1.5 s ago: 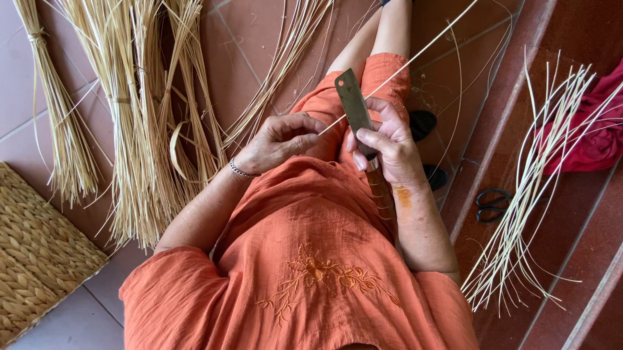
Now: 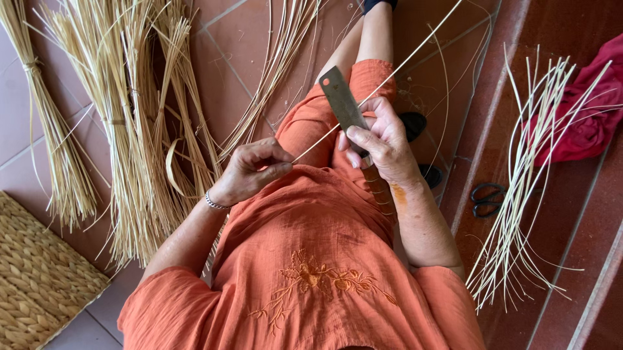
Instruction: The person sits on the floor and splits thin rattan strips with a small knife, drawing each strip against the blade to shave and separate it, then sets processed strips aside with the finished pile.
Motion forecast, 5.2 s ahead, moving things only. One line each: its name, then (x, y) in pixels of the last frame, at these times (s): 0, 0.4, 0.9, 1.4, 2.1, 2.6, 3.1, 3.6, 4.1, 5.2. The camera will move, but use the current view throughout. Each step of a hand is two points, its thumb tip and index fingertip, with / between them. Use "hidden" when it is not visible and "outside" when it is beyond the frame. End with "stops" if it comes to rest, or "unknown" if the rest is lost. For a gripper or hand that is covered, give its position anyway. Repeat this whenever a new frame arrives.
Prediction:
flat-bladed knife with wooden handle: (351, 122) (361, 112) (333, 129) (378, 105) (338, 132) (367, 120) (397, 108) (404, 111) (433, 103) (321, 137)
long thin rattan strip: (352, 110) (346, 112) (349, 106) (353, 111) (363, 103) (355, 121) (353, 125) (347, 126) (337, 127) (340, 93)
left hand: (290, 169)/(292, 166) (276, 161)/(280, 155) (297, 148)/(297, 144) (271, 159)/(271, 154) (302, 151)/(304, 142) (293, 159)/(296, 155) (262, 166)/(269, 160) (246, 169)/(251, 165) (219, 168)/(224, 162) (291, 138)/(297, 141)
right hand: (351, 129)/(357, 113) (360, 118)/(369, 102) (333, 135)/(337, 121) (375, 111)/(384, 96) (339, 139)/(345, 123) (366, 127)/(374, 111) (395, 118)/(403, 103) (403, 116)/(413, 101) (430, 107)/(442, 91) (323, 142)/(320, 120)

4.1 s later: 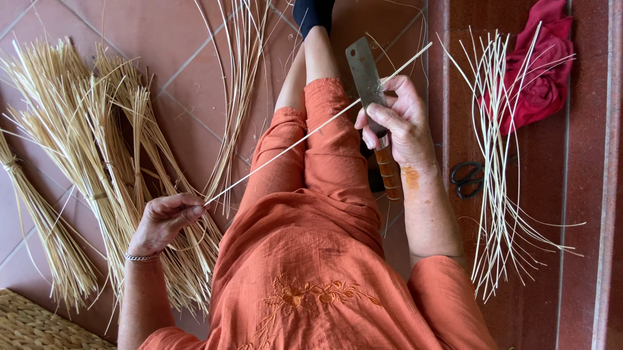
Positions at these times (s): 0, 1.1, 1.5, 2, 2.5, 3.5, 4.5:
flat-bladed knife with wooden handle: (373, 100) (284, 157) (285, 162) (307, 136) (321, 125) (339, 114) (379, 119)
long thin rattan strip: (297, 144) (292, 112) (310, 114) (306, 121) (279, 148) (190, 232) (259, 134)
left hand: (200, 211)/(204, 204) (258, 166)/(266, 167) (269, 172)/(272, 167) (254, 187)/(258, 186) (232, 198)/(237, 192) (232, 190)/(237, 187) (219, 151)/(216, 149)
right hand: (371, 104)/(378, 87) (286, 162)/(280, 142) (288, 166)/(286, 153) (307, 140)/(308, 124) (318, 129)/(321, 112) (342, 112)/(344, 95) (381, 110)/(379, 84)

